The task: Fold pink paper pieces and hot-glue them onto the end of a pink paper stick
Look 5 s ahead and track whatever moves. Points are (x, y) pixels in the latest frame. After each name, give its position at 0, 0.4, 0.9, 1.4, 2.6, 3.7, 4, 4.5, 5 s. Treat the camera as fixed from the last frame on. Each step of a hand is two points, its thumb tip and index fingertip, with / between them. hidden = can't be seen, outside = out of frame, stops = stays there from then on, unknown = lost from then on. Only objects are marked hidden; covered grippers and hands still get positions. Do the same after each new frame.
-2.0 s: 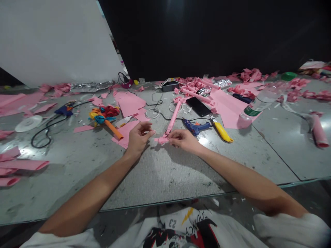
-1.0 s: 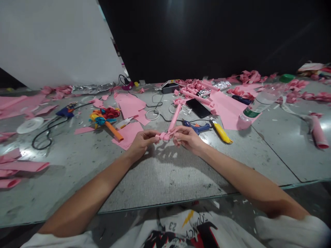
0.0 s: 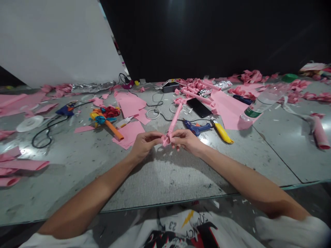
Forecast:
right hand: (170, 140)/(169, 138) (170, 138)/(168, 135) (170, 138)/(168, 130) (168, 137)/(168, 135) (169, 137)/(167, 138) (167, 139)/(168, 138) (167, 140)/(167, 140) (167, 141)/(169, 135) (167, 141)/(169, 139)

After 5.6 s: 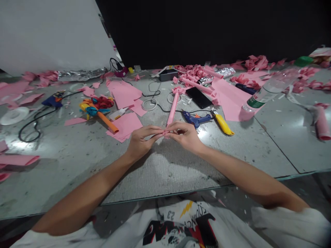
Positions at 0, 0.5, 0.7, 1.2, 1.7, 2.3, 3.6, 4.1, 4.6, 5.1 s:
left hand: (163, 135)/(166, 133) (162, 134)/(165, 133) (163, 135)/(164, 134) (161, 135)/(163, 135) (165, 138)/(166, 134) (162, 133)/(163, 132) (163, 135)/(161, 135) (163, 137)/(163, 135) (163, 138)/(163, 138) (162, 140)/(161, 142)
right hand: (164, 134)/(165, 134) (163, 136)/(165, 135) (163, 136)/(164, 135) (164, 134)/(165, 133) (164, 136)/(167, 138) (164, 137)/(163, 134) (167, 135)/(166, 136) (167, 138)/(163, 139) (166, 137)/(166, 139) (164, 143)/(161, 133)

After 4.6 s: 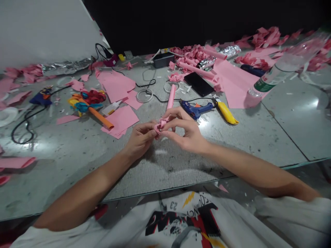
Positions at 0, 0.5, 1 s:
right hand: (162, 132)/(162, 134) (161, 138)/(157, 128) (160, 136)/(156, 130)

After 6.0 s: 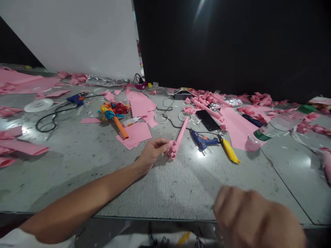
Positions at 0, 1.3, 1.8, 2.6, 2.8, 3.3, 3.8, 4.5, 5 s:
blue hot glue gun: (203, 142) (203, 142) (203, 142) (203, 142) (203, 142) (203, 142) (200, 140) (218, 146) (208, 161)
left hand: (173, 144)/(172, 147) (177, 154)/(176, 156) (178, 155)/(177, 157) (176, 167)/(182, 167) (177, 169)/(180, 168) (179, 167)/(180, 166) (176, 164)/(179, 164) (172, 158)/(175, 158) (169, 163)/(176, 166)
right hand: outside (179, 154)/(178, 158) (181, 159)/(178, 159) (184, 168)/(181, 173) (183, 167)/(181, 171) (180, 166)/(179, 168) (207, 141)/(197, 134) (212, 152)/(209, 150) (199, 173)/(204, 170)

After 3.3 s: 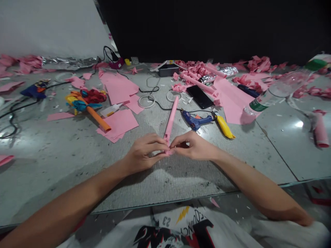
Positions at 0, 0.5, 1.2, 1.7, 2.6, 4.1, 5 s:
blue hot glue gun: (195, 121) (192, 121) (211, 124) (201, 142) (199, 151) stops
left hand: (170, 154)/(170, 152) (166, 150)/(169, 150) (160, 145)/(163, 146) (158, 151)/(165, 154) (155, 157)/(167, 163) (156, 156)/(163, 160) (157, 156)/(167, 159)
right hand: (170, 152)/(170, 154) (200, 121)/(188, 114) (204, 133)/(201, 131) (192, 156)/(197, 152) (188, 165)/(203, 156) (189, 165)/(207, 155) (191, 163)/(208, 155)

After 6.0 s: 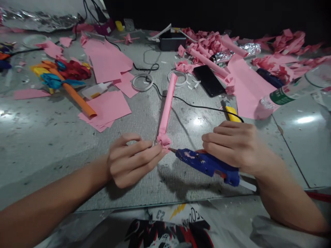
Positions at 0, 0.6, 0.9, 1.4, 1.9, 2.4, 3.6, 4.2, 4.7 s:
pink paper stick with folded paper tip: (167, 112) (172, 115) (172, 115) (171, 112) (167, 108) (169, 107) (170, 105) (171, 107) (173, 109)
blue hot glue gun: (207, 165) (200, 120) (198, 112) stops
left hand: (153, 152)/(167, 156) (153, 154)/(161, 161) (154, 150)/(159, 157) (153, 146)/(160, 153) (154, 145)/(161, 148) (156, 142)/(161, 139) (163, 137)/(163, 134) (164, 136)/(163, 135) (167, 139)/(167, 137)
right hand: (203, 146)/(212, 155) (202, 124)/(199, 118) (203, 122)/(196, 110) (182, 150)/(169, 150) (169, 145)/(163, 150) (167, 141)/(165, 149) (170, 140)/(163, 138) (171, 132)/(165, 131) (172, 132)/(165, 135)

